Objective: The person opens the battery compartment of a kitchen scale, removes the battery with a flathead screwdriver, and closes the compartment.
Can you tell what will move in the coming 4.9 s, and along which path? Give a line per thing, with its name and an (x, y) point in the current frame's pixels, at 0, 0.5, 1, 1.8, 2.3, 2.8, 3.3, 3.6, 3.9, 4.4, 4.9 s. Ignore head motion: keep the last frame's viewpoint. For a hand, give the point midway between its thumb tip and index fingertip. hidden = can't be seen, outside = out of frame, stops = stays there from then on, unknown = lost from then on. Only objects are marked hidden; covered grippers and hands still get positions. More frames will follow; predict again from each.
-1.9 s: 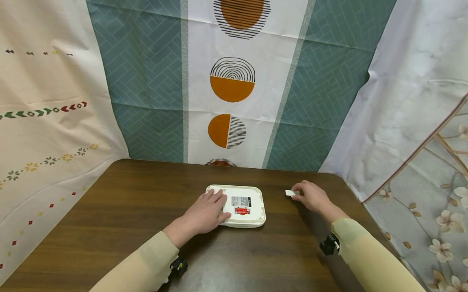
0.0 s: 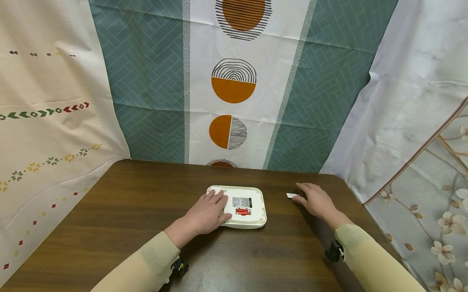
yellow-handled flathead screwdriver: hidden hidden hidden (327, 202) (326, 202) (328, 202) (327, 199) (321, 196) (316, 194) (301, 191) (287, 192)
right hand: (294, 192) (304, 190) (313, 192) (326, 202) (329, 205) (332, 205) (330, 203) (323, 200) (316, 198) (300, 194) (286, 196)

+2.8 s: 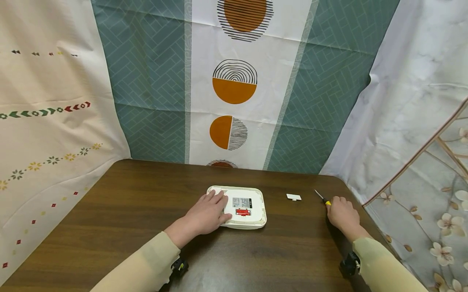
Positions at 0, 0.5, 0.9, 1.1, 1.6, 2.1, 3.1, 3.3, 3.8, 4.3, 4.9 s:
yellow-handled flathead screwdriver: (328, 203) (326, 200) (321, 196) (316, 195) (301, 191) (287, 193) (270, 202) (268, 202) (265, 202) (265, 202) (270, 202)
right hand: (332, 206) (329, 204) (323, 200) (316, 198) (300, 194) (286, 196) (270, 203) stops

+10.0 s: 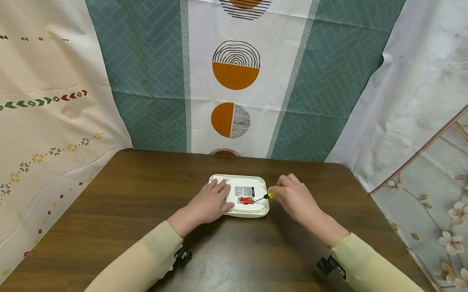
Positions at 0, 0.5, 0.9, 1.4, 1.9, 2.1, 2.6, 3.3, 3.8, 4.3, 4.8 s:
yellow-handled flathead screwdriver: (270, 195) (272, 198) (273, 197) (278, 200) (286, 198) (288, 197) (299, 194) (323, 192) (332, 192) (337, 195) (337, 196)
right hand: (269, 197) (270, 200) (271, 200) (276, 203) (283, 201) (285, 200) (296, 197) (320, 194) (331, 194) (336, 196) (337, 197)

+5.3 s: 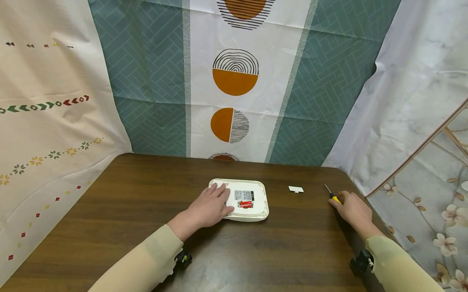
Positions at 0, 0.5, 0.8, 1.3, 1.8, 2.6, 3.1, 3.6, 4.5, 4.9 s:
right hand: (334, 198) (325, 189) (314, 186) (294, 185) (274, 189) (255, 200) (253, 204) stops

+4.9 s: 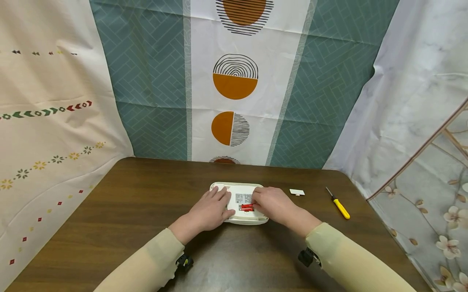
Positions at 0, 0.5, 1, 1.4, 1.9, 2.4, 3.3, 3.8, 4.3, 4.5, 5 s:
red battery: (249, 207) (251, 201) (262, 196) (272, 196) (288, 196) (297, 198) (308, 200) (311, 203) stops
right hand: (253, 206) (258, 203) (267, 201) (277, 202) (293, 203) (302, 205) (313, 209) (315, 211) (314, 214) stops

